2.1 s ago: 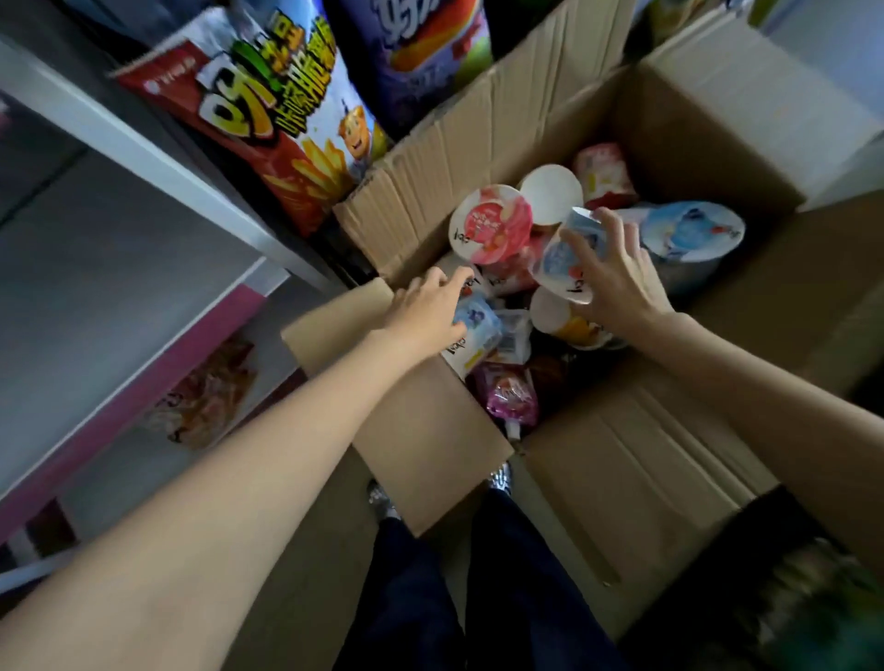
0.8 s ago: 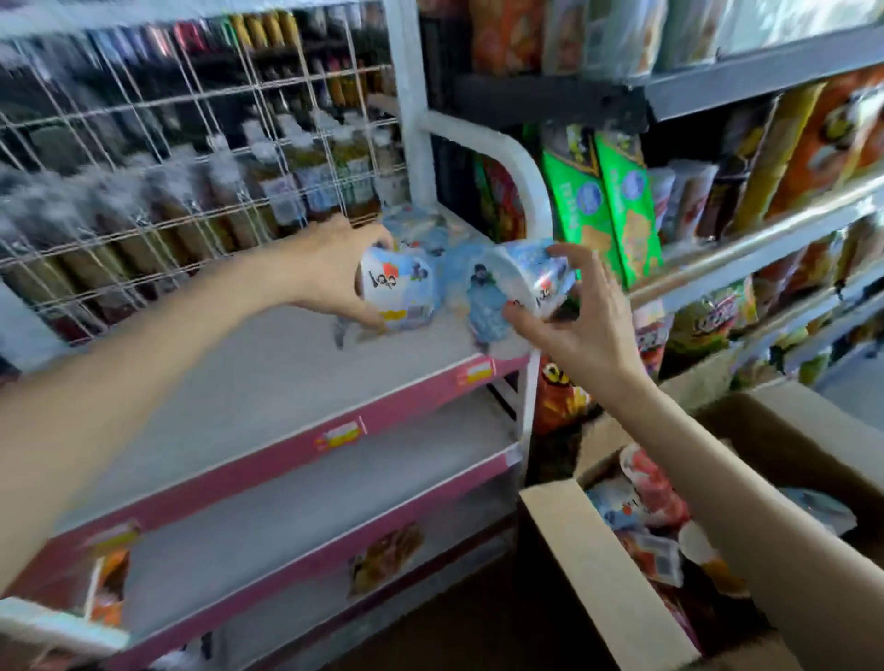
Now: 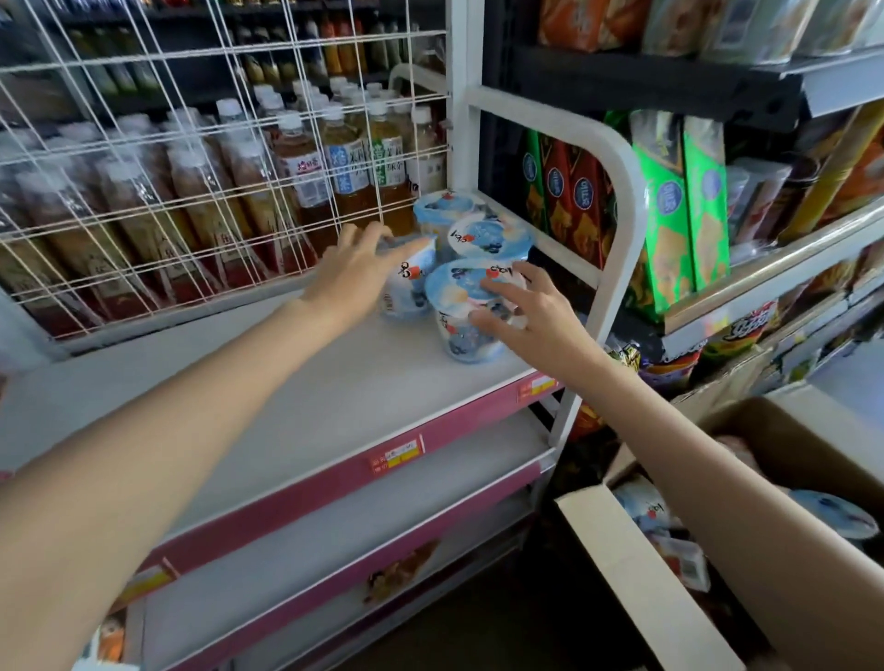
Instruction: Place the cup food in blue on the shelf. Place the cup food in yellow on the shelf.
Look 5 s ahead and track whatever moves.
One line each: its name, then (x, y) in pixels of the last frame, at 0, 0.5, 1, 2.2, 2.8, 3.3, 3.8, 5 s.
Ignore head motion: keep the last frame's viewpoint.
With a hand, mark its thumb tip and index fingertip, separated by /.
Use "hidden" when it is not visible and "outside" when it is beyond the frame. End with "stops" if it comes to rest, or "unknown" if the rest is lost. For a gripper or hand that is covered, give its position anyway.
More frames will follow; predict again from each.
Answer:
blue jelly cup: (407, 275) (386, 240) (381, 231) hidden hidden hidden (382, 230) (382, 230)
blue jelly cup: (472, 307) (413, 279) (413, 278) hidden hidden hidden (418, 281) (418, 281)
yellow jelly cup: hidden hidden hidden (730, 550) (750, 481) (690, 485) (699, 474) (280, 372)
yellow jelly cup: (715, 460) (715, 460) (715, 460) (715, 460) (715, 460) (712, 459) (801, 398) (321, 321)
left hand: (371, 272)/(426, 227) (361, 246)/(369, 214) (352, 283)/(381, 221) (679, 508)/(683, 483) (772, 491)/(719, 449) (715, 482)/(668, 444) (752, 481)/(704, 388) (307, 406)/(274, 308)
right hand: (473, 316)/(479, 281) (432, 326)/(442, 286) (439, 317)/(439, 283) (749, 588)/(728, 522) (771, 469)/(762, 471) (719, 480)/(716, 438) outside/(762, 399) (334, 353)/(344, 328)

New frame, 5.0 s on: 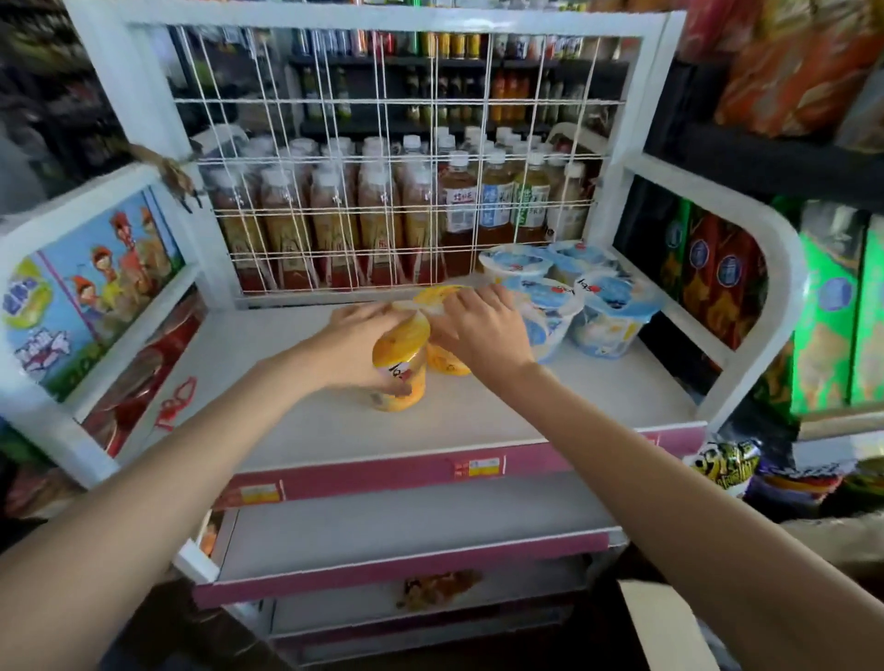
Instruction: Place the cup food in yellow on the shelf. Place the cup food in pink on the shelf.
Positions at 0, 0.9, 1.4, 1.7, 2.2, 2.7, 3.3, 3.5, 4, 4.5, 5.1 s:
yellow jelly cup: (401, 362) (436, 351) (457, 328) stops
yellow jelly cup: (445, 329) (448, 272) stops
pink jelly cup: (788, 611) (788, 611) (788, 611) (788, 611) (788, 611) (788, 604) (834, 564) (718, 469) (325, 365) (253, 368) (256, 363)
pink jelly cup: outside outside outside outside outside (870, 646) outside (828, 497) (461, 398) (348, 356) (351, 345)
left hand: (417, 397)/(411, 308) (435, 375)/(433, 309) (586, 412)/(606, 367) (759, 573)/(780, 538) (773, 638)/(769, 599) (806, 631)/(774, 575) outside/(826, 547) (773, 518)/(716, 432) (366, 364)/(326, 326) (290, 356)/(251, 326) (281, 364)/(249, 330)
right hand: (447, 360)/(462, 340) (521, 280)/(500, 269) (801, 453)/(775, 430) outside outside outside outside (868, 583)/outside (482, 448)/(454, 371) (353, 402)/(335, 342) (346, 363)/(338, 305)

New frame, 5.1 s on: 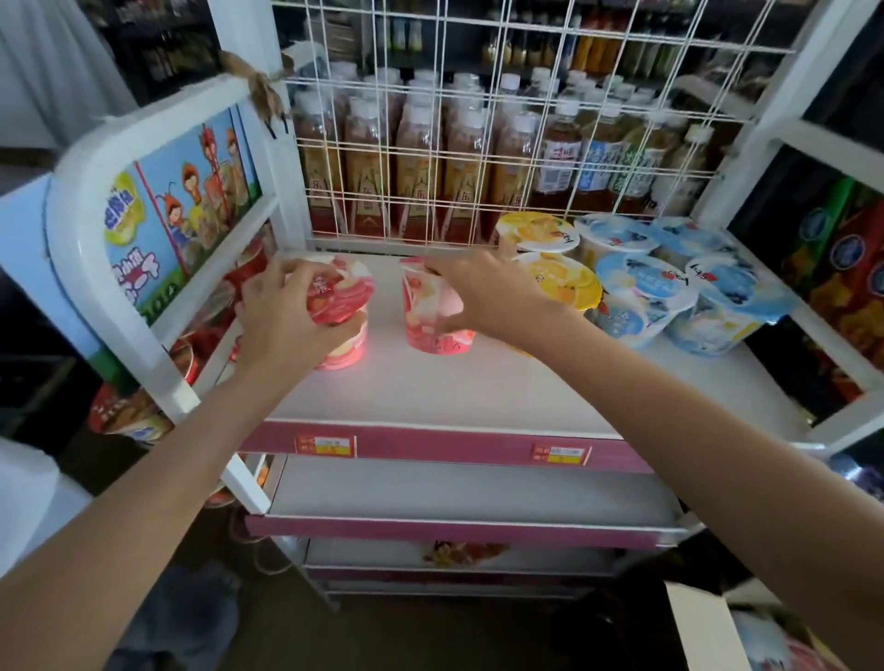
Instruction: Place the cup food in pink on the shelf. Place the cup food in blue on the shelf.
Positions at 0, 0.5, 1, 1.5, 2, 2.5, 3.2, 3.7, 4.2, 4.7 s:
pink jelly cup: (336, 310) (381, 312) (462, 291) hidden hidden hidden hidden hidden (472, 313) (472, 313)
pink jelly cup: (437, 304) (456, 251) (459, 231) stops
blue jelly cup: (760, 648) (760, 648) (760, 648) (760, 648) (760, 648) (760, 648) (762, 650) outside outside (704, 387)
blue jelly cup: outside outside outside outside outside outside outside outside outside (774, 379)
left hand: (363, 315)/(333, 274) (387, 340)/(390, 279) (480, 315)/(459, 262) (848, 587)/(877, 550) (798, 652)/(793, 615) (790, 657)/(787, 619) outside/(775, 625) outside outside (725, 396)/(658, 329)
right hand: (428, 323)/(424, 259) (500, 250)/(483, 228) (668, 322)/(657, 299) outside outside outside outside outside outside (801, 408)/(782, 351)

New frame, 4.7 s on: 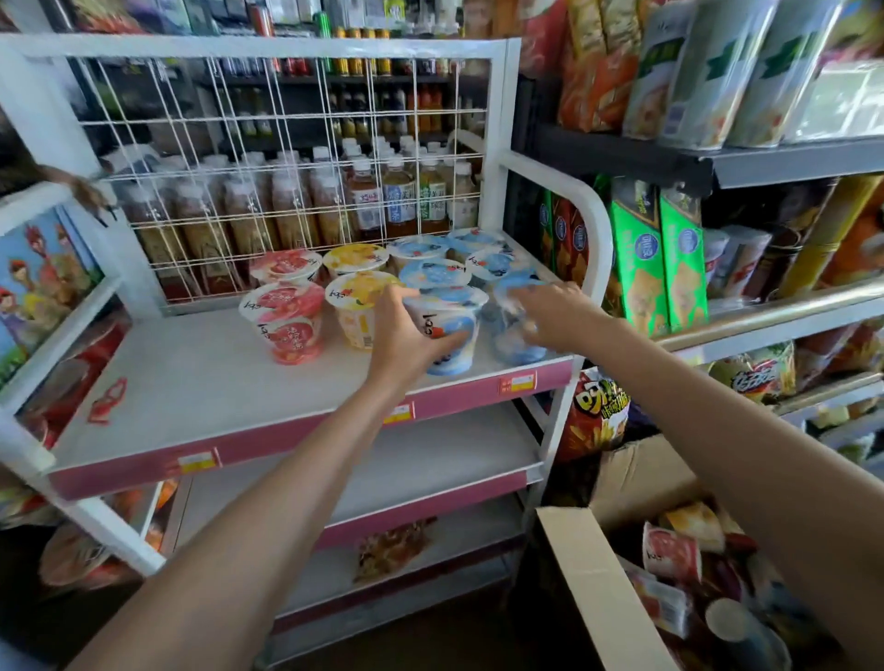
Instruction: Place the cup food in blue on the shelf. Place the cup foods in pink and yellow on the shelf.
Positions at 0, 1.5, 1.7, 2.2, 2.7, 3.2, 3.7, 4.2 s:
blue jelly cup: (446, 328) hidden hidden hidden hidden hidden hidden (462, 318)
blue jelly cup: (517, 318) hidden hidden hidden hidden hidden hidden (533, 306)
pink jelly cup: (671, 552) (671, 552) (671, 552) (660, 544) (708, 530) (669, 522) (664, 518) (482, 370)
yellow jelly cup: (695, 524) (695, 524) (695, 524) (695, 524) (695, 524) (690, 524) (706, 518) (570, 356)
pink spouted pouch: (659, 602) (659, 602) (643, 594) (678, 611) stops
left hand: (469, 333)/(418, 300) (593, 542)/(594, 522) (593, 545)/(592, 525) (624, 536)/(624, 518) (723, 506)/(676, 502) (701, 531)/(644, 482) (698, 536)/(643, 470) (496, 403)/(474, 298)
right hand: (529, 331)/(514, 298) (656, 614)/(658, 571) (659, 606)/(655, 565) (676, 564)/(678, 528) (737, 549)/(718, 523) (715, 522)/(713, 521) (731, 494)/(725, 493) (599, 307)/(595, 299)

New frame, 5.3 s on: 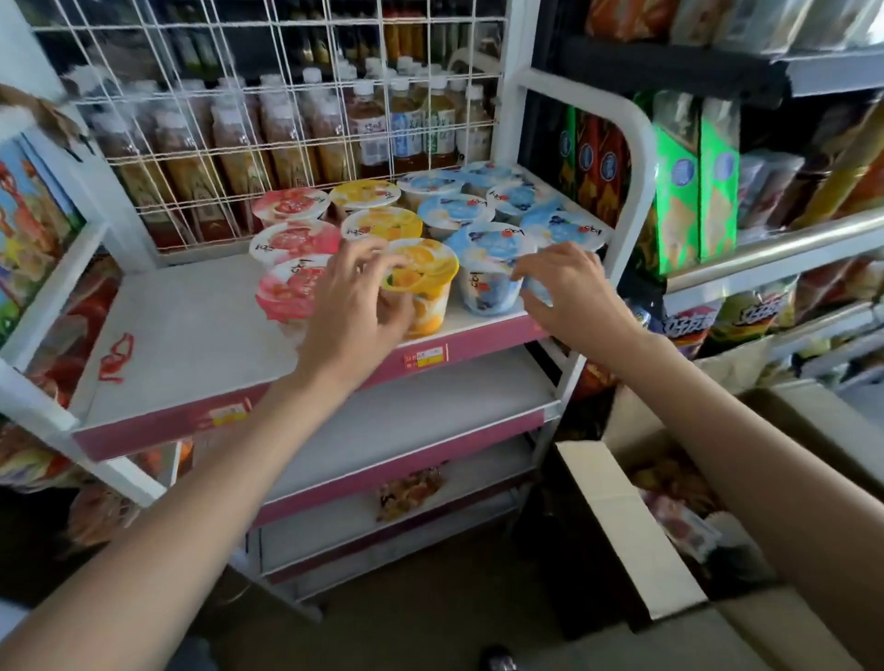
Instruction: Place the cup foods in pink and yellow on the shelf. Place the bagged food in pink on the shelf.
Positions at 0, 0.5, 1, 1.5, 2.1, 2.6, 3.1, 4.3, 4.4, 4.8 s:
pink spouted pouch: (682, 526) (682, 526) (671, 517) (696, 467) (623, 444) (612, 441) (618, 453) (424, 484) (432, 472) (434, 400)
pair of pink spouted pouches: (675, 564) (675, 564) (675, 564) (675, 564) (678, 556) (639, 512) (715, 465) (535, 463) (531, 452) (497, 371)
left hand: (411, 290)/(397, 265) (612, 415)/(620, 401) (633, 474)/(632, 457) (697, 454)/(666, 447) (620, 432)/(598, 423) (614, 433)/(588, 421) (622, 442)/(600, 420) (432, 460)/(420, 432) (435, 449)/(418, 428) (427, 377)/(407, 385)
right hand: (526, 286)/(514, 273) (731, 458)/(728, 444) (675, 531)/(690, 501) (707, 483)/(698, 465) (671, 535)/(643, 522) (639, 519)/(627, 491) (706, 473)/(708, 466) (533, 478)/(535, 453) (526, 463)/(529, 449) (486, 376)/(495, 373)

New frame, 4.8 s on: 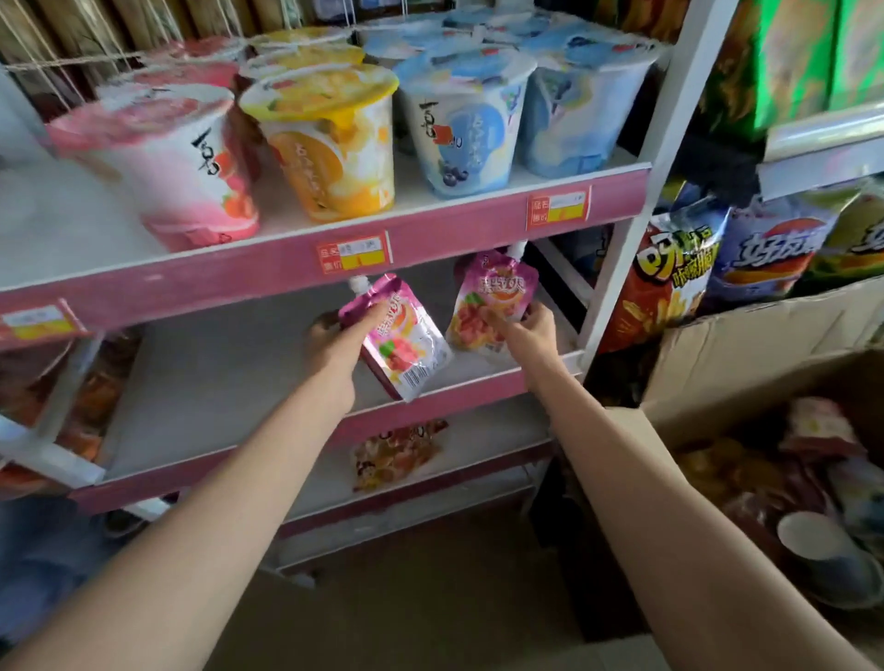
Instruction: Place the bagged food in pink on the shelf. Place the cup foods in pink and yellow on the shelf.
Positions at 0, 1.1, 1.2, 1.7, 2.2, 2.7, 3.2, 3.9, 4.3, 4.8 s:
pink spouted pouch: (396, 336) (482, 308) (502, 305) (516, 300) stops
pair of pink spouted pouches: (492, 303) (515, 253) (515, 253) (515, 253) hidden hidden hidden hidden hidden hidden
clear pink jelly cup: hidden (749, 519) (749, 519) (749, 519) (733, 520) (768, 428) (703, 439) (742, 372) (708, 386) (550, 72)
orange-yellow jelly cup: hidden hidden hidden (749, 590) (749, 590) (749, 590) (749, 590) (844, 447) (794, 467) (743, 109)
left hand: (387, 304)/(358, 313) (476, 314)/(463, 302) (498, 314)/(476, 296) (638, 410)/(657, 375) (680, 429)/(698, 405) (778, 471)/(732, 393) (708, 459)/(668, 403) (743, 404)/(696, 325) (710, 418)/(664, 339) (589, 168)/(460, 29)
right hand: (476, 310)/(492, 309) (554, 337)/(552, 285) (580, 345)/(569, 297) (794, 448)/(791, 406) (733, 522)/(723, 486) (784, 433)/(766, 411) (757, 549)/(735, 536) (878, 423)/(858, 416) (827, 444)/(821, 438) (754, 78)/(768, 39)

